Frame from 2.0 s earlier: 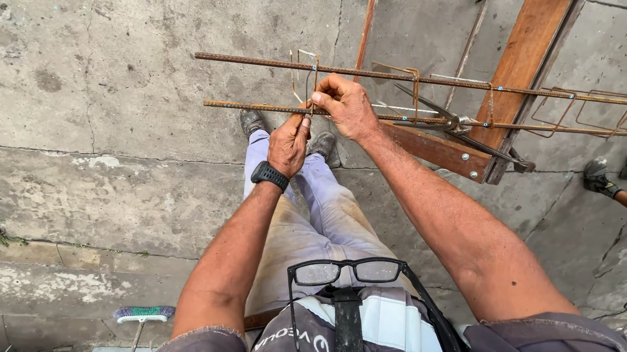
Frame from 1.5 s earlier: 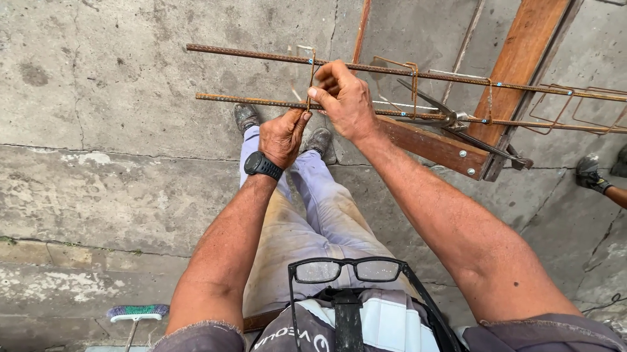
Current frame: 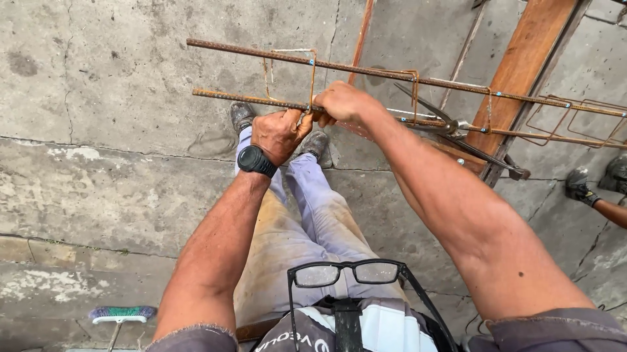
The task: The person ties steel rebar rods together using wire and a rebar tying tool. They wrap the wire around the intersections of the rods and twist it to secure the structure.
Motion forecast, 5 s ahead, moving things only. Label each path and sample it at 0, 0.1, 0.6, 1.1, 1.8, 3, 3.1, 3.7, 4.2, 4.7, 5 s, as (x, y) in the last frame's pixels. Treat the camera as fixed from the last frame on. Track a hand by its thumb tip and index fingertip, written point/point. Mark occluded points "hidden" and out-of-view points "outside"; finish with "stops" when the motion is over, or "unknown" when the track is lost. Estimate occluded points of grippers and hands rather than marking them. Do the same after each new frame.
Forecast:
long steel tying pincers: (439, 119) (439, 119) (439, 119) (439, 119) (439, 119) (439, 119) (439, 119) (469, 145) (374, 188) (315, 187) (314, 180)
coil of thin tie wire: (216, 146) (215, 153) (220, 136) (222, 143) (218, 161) (304, 142) (268, 223) (256, 245) (267, 237) (268, 245) (269, 246)
left hand: (308, 115)/(298, 120) (306, 114)/(300, 119) (309, 113)/(299, 118) (310, 113)/(298, 124) (306, 112)/(297, 124) (305, 140)/(306, 129) (303, 144)/(301, 131) (305, 151)/(307, 157) stops
right hand: (318, 100)/(311, 117) (318, 98)/(312, 103) (324, 90)/(317, 90) (318, 100)/(322, 104) (305, 114)/(313, 110) (315, 120)/(319, 107) (346, 126)/(357, 105) (473, 155)/(490, 153) (360, 218)/(349, 223) (322, 208)/(318, 185) (314, 203)/(313, 179)

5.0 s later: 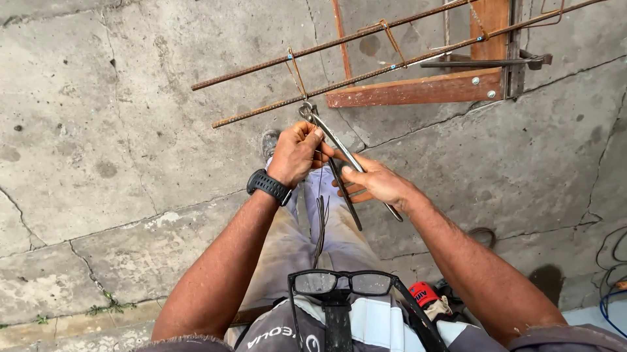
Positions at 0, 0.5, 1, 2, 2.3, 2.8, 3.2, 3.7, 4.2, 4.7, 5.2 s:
long steel tying pincers: (336, 152) (332, 153) (328, 155) (312, 129) (323, 162) (324, 164) (323, 158) (312, 148) (314, 152) (317, 156) (311, 145)
coil of thin tie wire: (321, 220) (321, 220) (325, 222) (326, 235) (331, 190) (341, 237) (349, 237) (339, 221) (330, 205) (351, 251) (341, 247)
left hand: (321, 130)/(324, 137) (322, 132)/(325, 138) (321, 135)/(324, 140) (335, 120)/(325, 139) (333, 116)/(328, 140) (331, 112)/(324, 140) (346, 138)/(329, 146) (335, 159)/(323, 160) (340, 163)/(322, 162) (343, 159)/(335, 162) (351, 151)/(326, 161)
right hand: (342, 169)/(335, 152) (334, 173)/(328, 159) (327, 173)/(321, 176) (327, 187)/(327, 173) (332, 194)/(332, 184) (329, 209)/(321, 214) (321, 213)/(325, 213) (333, 208)/(335, 201) (322, 218)/(316, 227) (317, 213)/(324, 225) (328, 211)/(326, 209)

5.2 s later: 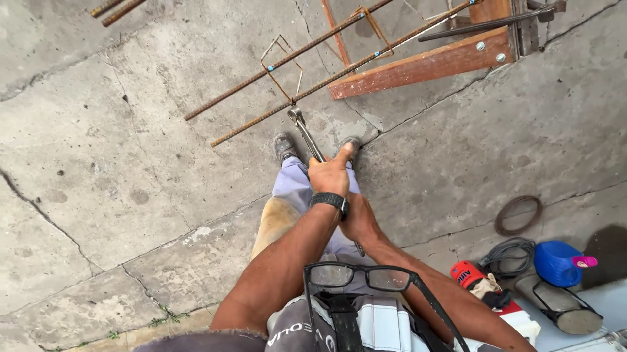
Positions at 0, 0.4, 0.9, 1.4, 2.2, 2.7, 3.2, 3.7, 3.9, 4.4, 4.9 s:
long steel tying pincers: (313, 147) (310, 158) (313, 157) (325, 164) (320, 168) (344, 197) (411, 191) outside (617, 137) (428, 19) outside
coil of thin tie wire: (359, 246) (326, 254) (335, 245) (349, 252) (345, 258) (343, 261) (357, 252) (251, 198) (213, 197) (196, 142) (217, 138)
left hand: (353, 147)/(331, 161) (339, 174)/(325, 176) (339, 163)/(322, 172) (348, 165)/(338, 170) (353, 151)/(338, 171) (357, 176)/(349, 189) (387, 182)/(383, 200) (272, 106)/(267, 106) (218, 97)/(215, 101) (217, 121)/(213, 122) (234, 132)/(234, 139)
right hand: (341, 211)/(339, 209) (322, 234)/(317, 222) (316, 223)/(314, 220) (321, 225)/(332, 225) (332, 217)/(347, 206) (342, 210)/(338, 217) (388, 220)/(381, 208) (493, 180)/(485, 183) (524, 92)/(516, 91) (433, 23)/(442, 11) (248, 59)/(277, 57)

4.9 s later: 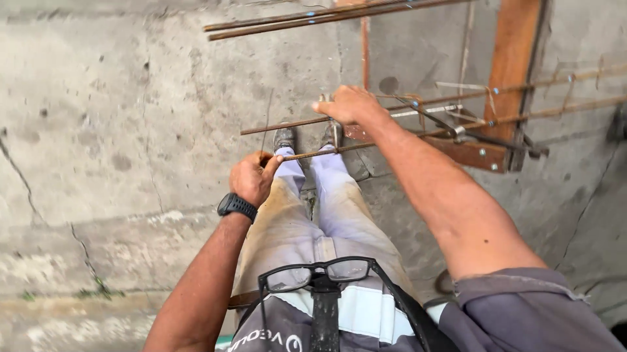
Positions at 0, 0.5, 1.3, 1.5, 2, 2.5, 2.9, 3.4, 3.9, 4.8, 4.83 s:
coil of thin tie wire: (261, 156) (259, 165) (236, 156) (236, 175) (296, 183) (318, 216) (330, 204) (331, 200) (327, 201) stops
left hand: (279, 157)/(274, 162) (281, 163)/(276, 166) (256, 153)/(256, 162) (238, 181)/(248, 196) (299, 190)/(300, 170) (332, 128)/(332, 127) (331, 124)/(332, 126) (331, 124)/(332, 126) (332, 125)/(331, 130) stops
right hand: (316, 106)/(334, 108) (321, 112)/(322, 125) (326, 110)/(335, 121) (326, 109)/(336, 121) (325, 110)/(334, 121) (324, 112)/(330, 121) (322, 113)/(326, 110) (333, 83)/(328, 94) (337, 128)/(336, 117) (337, 121)/(335, 112) (337, 122)/(335, 112)

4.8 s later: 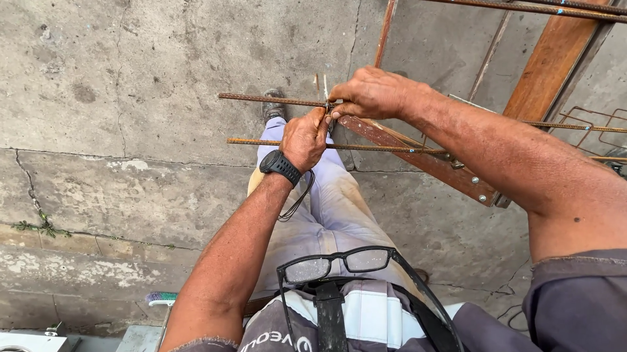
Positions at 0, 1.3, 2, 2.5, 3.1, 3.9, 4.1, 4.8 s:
coil of thin tie wire: (298, 198) (295, 201) (298, 200) (299, 199) (309, 211) (372, 40) hidden hidden
left hand: (328, 118)/(322, 124) (326, 121)/(325, 124) (327, 122)/(326, 118) (328, 120)/(328, 118) (324, 143)/(324, 128) (364, 50)/(358, 64) (417, 68)/(375, 78) (295, 106)/(308, 79)
right hand: (332, 117)/(333, 105) (331, 123)/(337, 112) (334, 122)/(332, 119) (328, 99)/(332, 95) (321, 108)/(330, 106) (332, 112)/(332, 117) (338, 108)/(328, 103) (336, 98)/(337, 103)

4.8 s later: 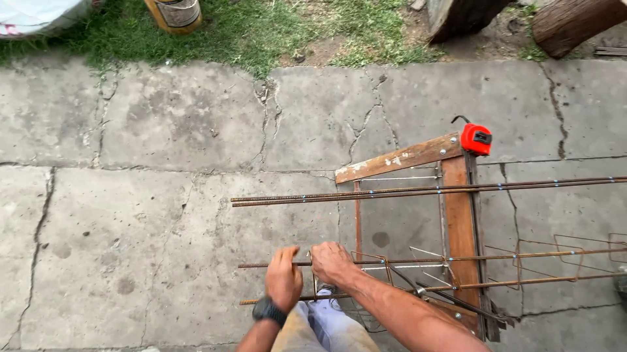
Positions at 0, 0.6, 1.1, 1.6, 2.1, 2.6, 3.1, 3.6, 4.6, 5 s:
long steel tying pincers: (411, 284) (411, 284) (413, 287) (414, 289) (465, 288) (378, 248) (353, 231) (335, 237) (347, 244) (359, 239)
coil of thin tie wire: hidden hidden hidden (312, 264) (305, 278) (300, 276) (300, 271) (299, 269) (327, 199) hidden
left hand: (291, 270)/(298, 250) (316, 272)/(313, 265) (316, 266)/(313, 270) (319, 270)/(320, 244) (303, 267)/(304, 251) (297, 260)/(298, 266) (315, 276)/(308, 249) (318, 274)/(309, 249) (355, 255)/(322, 217) (364, 254)/(361, 237)
right hand: (319, 259)/(321, 263) (318, 262)/(318, 275) (369, 271)/(371, 257) (404, 309)/(412, 283) (477, 292)/(480, 273) (387, 256)/(396, 260) (369, 224)/(343, 218) (346, 227)/(326, 225) (361, 230)/(378, 227) (384, 255)/(388, 248)

